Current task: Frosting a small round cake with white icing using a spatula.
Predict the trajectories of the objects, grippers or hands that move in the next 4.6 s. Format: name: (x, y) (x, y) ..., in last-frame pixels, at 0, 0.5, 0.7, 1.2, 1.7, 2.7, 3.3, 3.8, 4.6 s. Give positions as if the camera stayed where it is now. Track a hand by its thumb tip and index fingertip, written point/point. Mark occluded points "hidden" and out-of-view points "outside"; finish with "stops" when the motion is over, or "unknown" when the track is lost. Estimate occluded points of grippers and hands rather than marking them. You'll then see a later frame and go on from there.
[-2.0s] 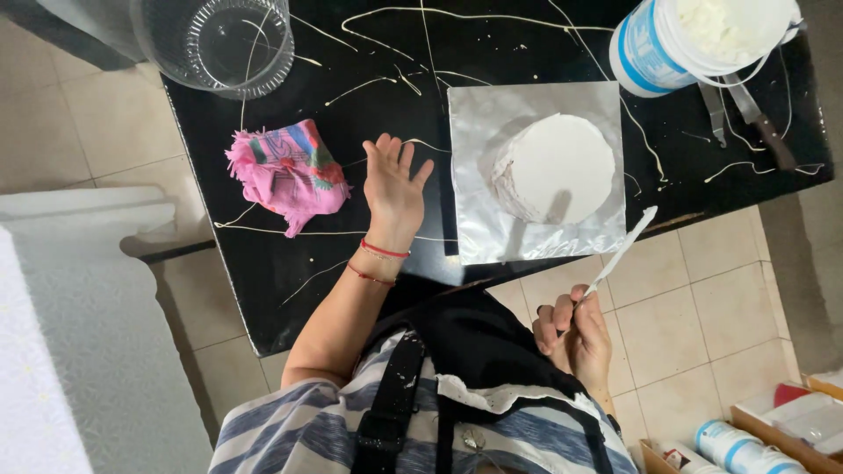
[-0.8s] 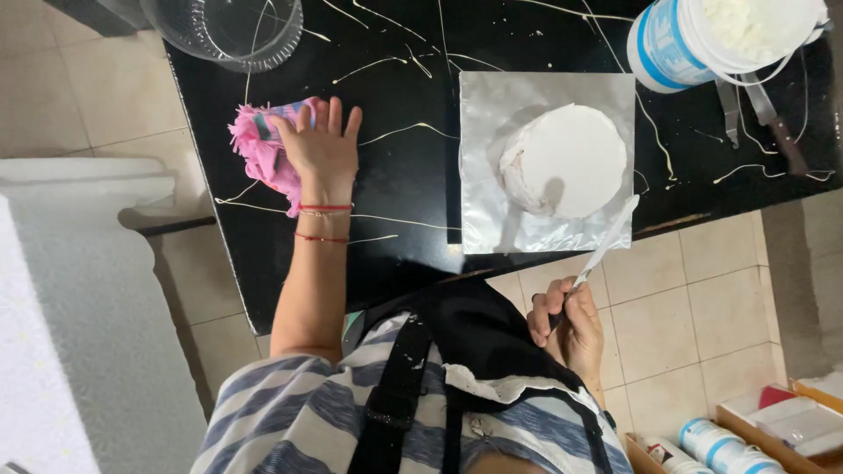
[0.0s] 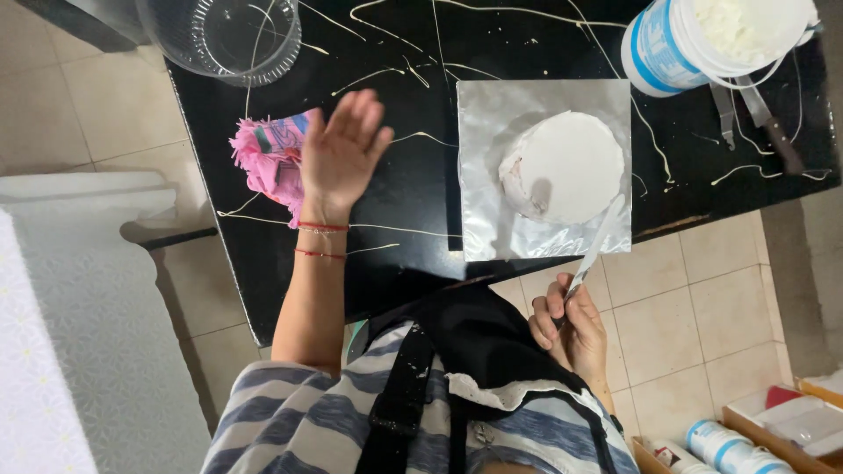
metal icing spatula with black handle: (585, 266) (588, 267) (585, 267) (581, 268) (641, 185) (551, 113) (543, 137) (531, 160) (526, 150)
left hand: (309, 127)/(351, 126) (253, 107)/(302, 86) (268, 108)/(319, 94) (171, 186)/(305, 133) (473, 208)/(470, 203) (494, 246)/(499, 230) (486, 237)/(493, 219) (480, 229)/(488, 212) (480, 227)/(486, 210)
right hand: (577, 299)/(562, 277) (577, 305)/(560, 279) (576, 306)/(562, 271) (574, 308)/(563, 277) (665, 220)/(651, 197) (592, 113)/(577, 111) (585, 132)/(574, 127) (566, 161)/(565, 155) (561, 150)/(557, 142)

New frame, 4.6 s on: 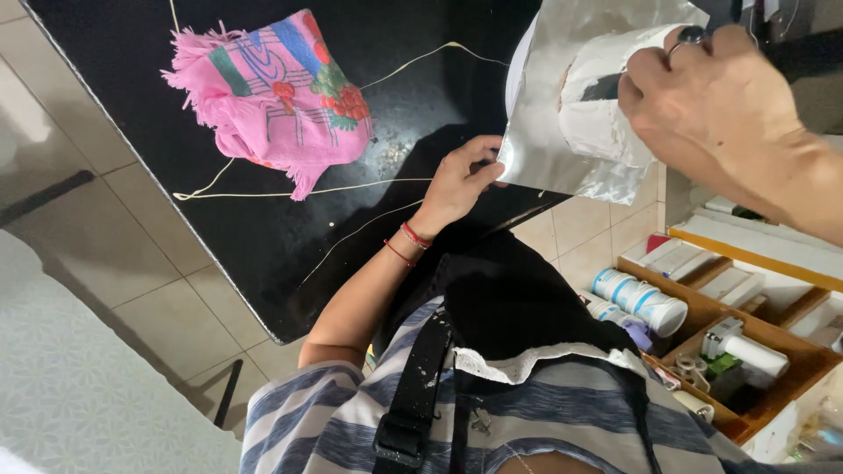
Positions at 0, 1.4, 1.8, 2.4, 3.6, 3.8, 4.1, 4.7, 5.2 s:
metal icing spatula with black handle: (613, 87) (620, 39) (620, 49) (599, 55) (658, 21) (645, 53) (651, 33) outside (604, 68)
round white cake on square foil board: (599, 97) (607, 89) (607, 86) (597, 89) (614, 89) (610, 88) (611, 87) (616, 81) (597, 82)
left hand: (502, 168)/(507, 144) (506, 174)/(510, 149) (509, 175)/(512, 150) (497, 159)/(503, 135) (487, 146)/(491, 123) (487, 146)/(490, 124) (486, 146)/(489, 124) (502, 175)/(507, 154) (497, 168)/(503, 147)
right hand: (668, 96)/(661, 82) (682, 39)/(673, 36) (672, 46)/(672, 43) (670, 76)/(657, 58) (701, 44)/(683, 23) (697, 69)/(673, 50) (718, 51)/(692, 24) (720, 20)/outside (663, 73)/(654, 65)

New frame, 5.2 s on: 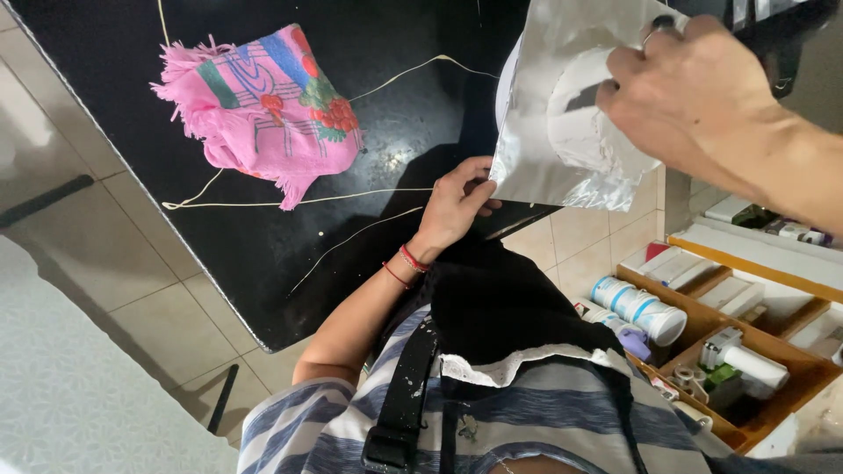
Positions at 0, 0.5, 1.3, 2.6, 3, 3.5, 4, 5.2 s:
metal icing spatula with black handle: (593, 95) (630, 48) (610, 39) hidden (582, 87) (581, 69) (617, 27) (586, 85)
left hand: (492, 186)/(498, 166) (493, 182)/(498, 161) (475, 84)/(480, 64) (523, 215)/(527, 212) (509, 203)/(514, 196) (487, 169)/(491, 167) (474, 161)/(479, 143) (476, 47)/(471, 16)
right hand: (649, 102)/(640, 93) (665, 66)/(653, 48) (686, 53)/(672, 46) unknown

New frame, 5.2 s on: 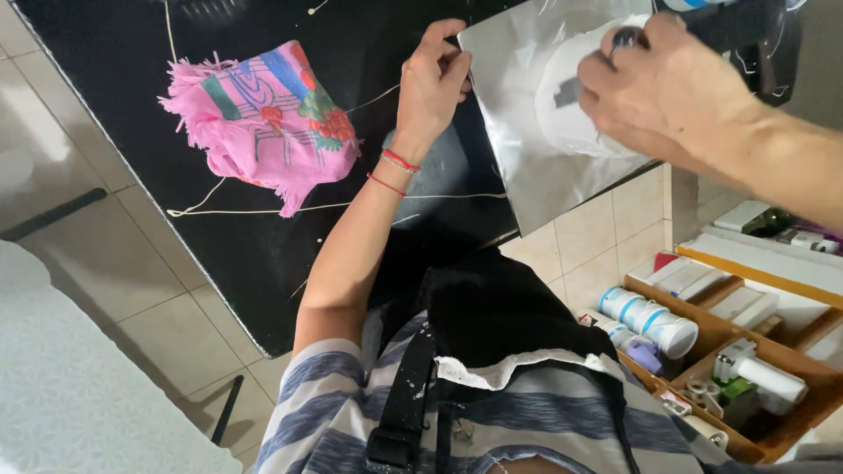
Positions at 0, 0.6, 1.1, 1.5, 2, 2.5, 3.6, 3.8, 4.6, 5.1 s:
metal icing spatula with black handle: (573, 90) (580, 60) (584, 75) (582, 76) (610, 35) (582, 92) (622, 12) (593, 50) (603, 39) (579, 106)
round white cake on square foil board: (569, 97) (579, 99) (580, 106) (576, 104) (594, 104) (580, 107) (594, 89) (585, 95) (593, 102) (579, 105)
left hand: (465, 55)/(460, 25) (499, 202)/(501, 180) (471, 163)/(472, 141) (459, 138)/(460, 112) (456, 114)/(458, 84) (454, 103)/(456, 75) (452, 113)/(454, 90) (450, 93)/(451, 69) (503, 193)/(497, 182) (486, 194)/(490, 192)
right hand: (633, 101)/(620, 86) (643, 76)/(632, 63) (650, 85)/(637, 72) (638, 88)/(633, 80) (677, 52)/(661, 33) (632, 88)/(634, 85) (674, 53)/(637, 31) (641, 53)/(643, 48) (646, 49)/(652, 42) (631, 113)/(629, 104)

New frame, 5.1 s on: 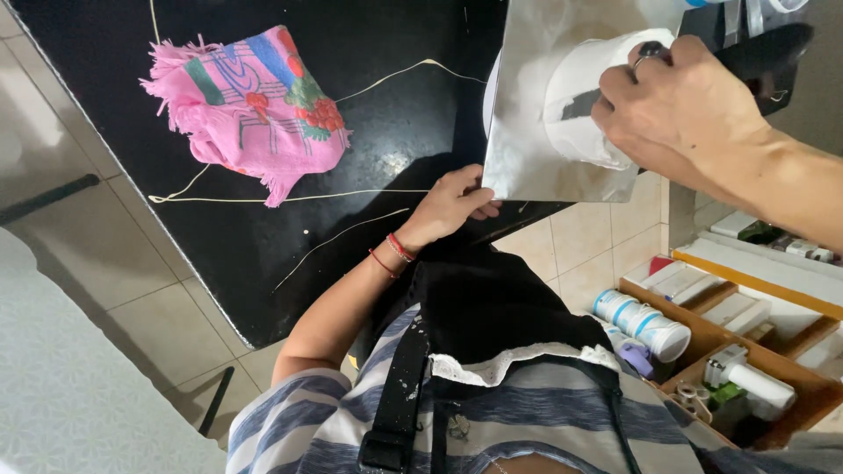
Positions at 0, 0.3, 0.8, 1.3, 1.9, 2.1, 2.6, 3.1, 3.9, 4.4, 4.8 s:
metal icing spatula with black handle: (587, 103) (621, 40) (585, 142) (626, 38) (604, 50) (648, 24) (573, 129) (590, 62) (589, 74) (592, 56) (615, 149)
left hand: (491, 191)/(495, 189) (479, 173)/(486, 167) (467, 93)/(474, 78) (473, 72)/(471, 45) (477, 69)/(473, 38) (479, 72)/(470, 34) (481, 62)/(468, 9) (484, 205)/(484, 180) (474, 181)/(478, 158) (464, 166)/(470, 141) (458, 139)/(466, 118)
right hand: (640, 111)/(637, 102) (681, 50)/(681, 39) (630, 163)/(629, 141) (691, 47)/(680, 41) (652, 59)/(645, 49) (656, 51)/(660, 44) (615, 153)/(620, 137) (656, 74)/(648, 69) (650, 82)/(638, 72) (660, 62)/(646, 57) (634, 183)/(628, 162)

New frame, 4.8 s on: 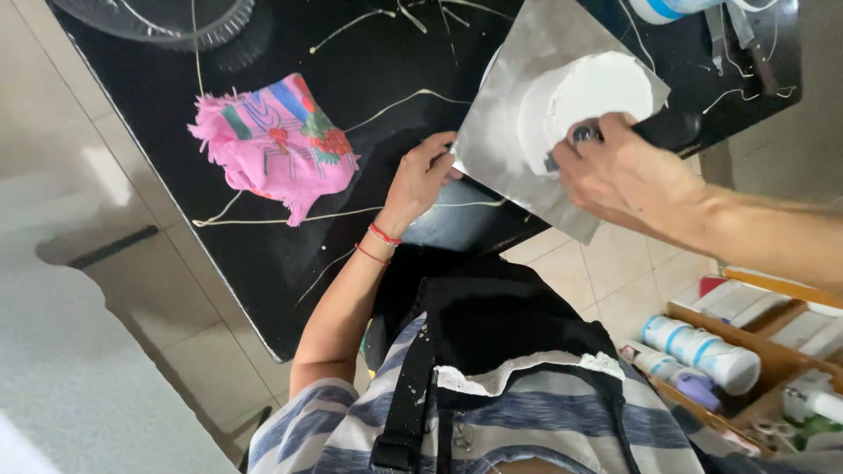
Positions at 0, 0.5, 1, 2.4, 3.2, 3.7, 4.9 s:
metal icing spatula with black handle: (586, 145) (771, 235) (754, 182) (702, 160) (639, 187) (670, 97) (642, 159)
round white cake on square foil board: (574, 116) (600, 118) (600, 118) (600, 118) (552, 117) (542, 117) (545, 130)
left hand: (450, 156)/(457, 137) (780, 357)/outside (522, 93)/(504, 43) (599, 158)/(635, 112) (484, 232)/(479, 226) (473, 226)/(471, 210) (442, 198)/(439, 176)
right hand: (608, 174)/(600, 155) (769, 253)/(745, 235) (740, 217)/(723, 211) (703, 197)/(708, 177) (657, 202)/(655, 182) (675, 126)/(681, 109) (670, 167)/(658, 160)

